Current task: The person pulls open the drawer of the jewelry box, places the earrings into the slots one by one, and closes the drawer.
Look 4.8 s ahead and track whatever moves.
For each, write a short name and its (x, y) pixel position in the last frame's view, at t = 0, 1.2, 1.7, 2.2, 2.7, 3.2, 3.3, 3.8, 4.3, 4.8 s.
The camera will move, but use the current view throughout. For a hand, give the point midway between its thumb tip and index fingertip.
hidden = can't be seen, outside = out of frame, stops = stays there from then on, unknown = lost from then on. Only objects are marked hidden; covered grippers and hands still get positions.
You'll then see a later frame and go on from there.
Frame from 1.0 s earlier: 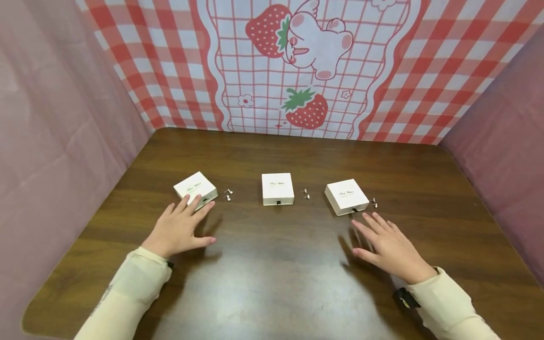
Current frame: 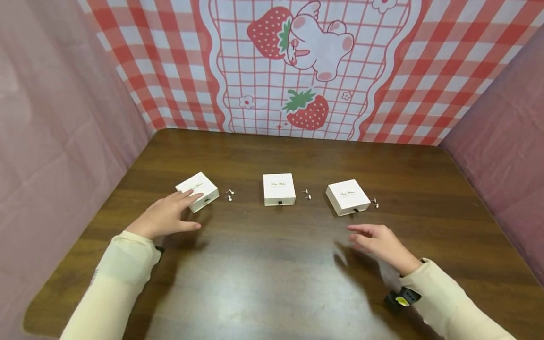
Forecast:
left hand: (207, 210) (193, 192) (197, 191) (202, 190) stops
right hand: (353, 233) (294, 230) (271, 228) (253, 215) (235, 209) (228, 205) (226, 205) (220, 202) (217, 203) (215, 205)

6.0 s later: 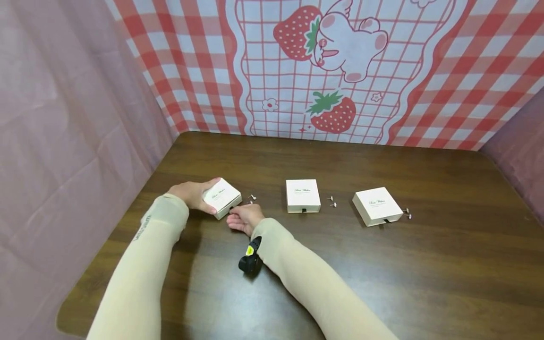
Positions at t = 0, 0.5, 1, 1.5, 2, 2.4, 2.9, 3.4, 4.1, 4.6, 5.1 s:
right hand: (235, 211) (237, 212) (238, 213) (237, 215) (238, 216) (238, 218) (241, 220) (242, 222) (244, 225) stops

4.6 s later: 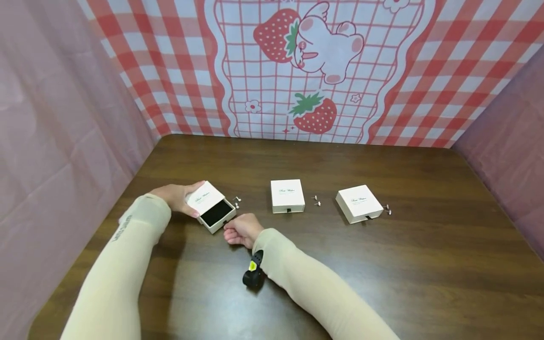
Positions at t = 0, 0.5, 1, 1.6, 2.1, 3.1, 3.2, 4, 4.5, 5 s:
right hand: (230, 229) (231, 230) (232, 232) (233, 234) (234, 235) (247, 205) (246, 201) (242, 197) (242, 205) (241, 206)

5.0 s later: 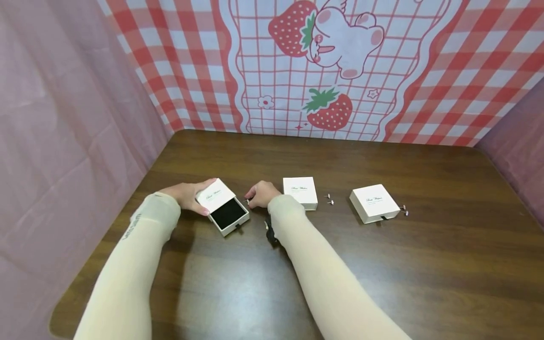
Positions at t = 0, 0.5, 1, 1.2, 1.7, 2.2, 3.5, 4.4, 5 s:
small silver earring: (248, 201) (248, 201) (246, 197) (244, 192) (239, 192) (242, 187) (235, 203) stops
right hand: (252, 203) (254, 202) (253, 198) (250, 194) (246, 193) (249, 188) (240, 206) stops

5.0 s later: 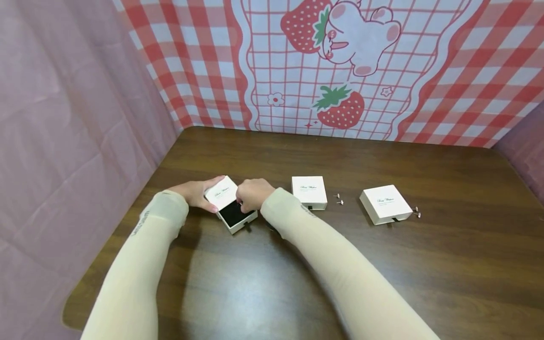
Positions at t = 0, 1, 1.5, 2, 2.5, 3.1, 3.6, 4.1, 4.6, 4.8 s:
right hand: (250, 206) (245, 207) (245, 206) (243, 207) (242, 207) (241, 208) (247, 184) (265, 188) stops

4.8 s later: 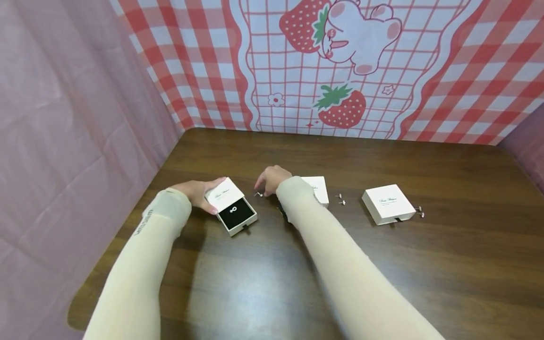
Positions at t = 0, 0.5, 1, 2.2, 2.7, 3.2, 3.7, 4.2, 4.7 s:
small silver earring: (260, 195) (260, 195) (260, 195) (257, 195) (257, 205) (256, 209) hidden hidden hidden
right hand: (265, 192) (264, 195) (264, 195) (267, 195) (266, 206) (268, 208) (260, 207) (254, 209) (254, 209)

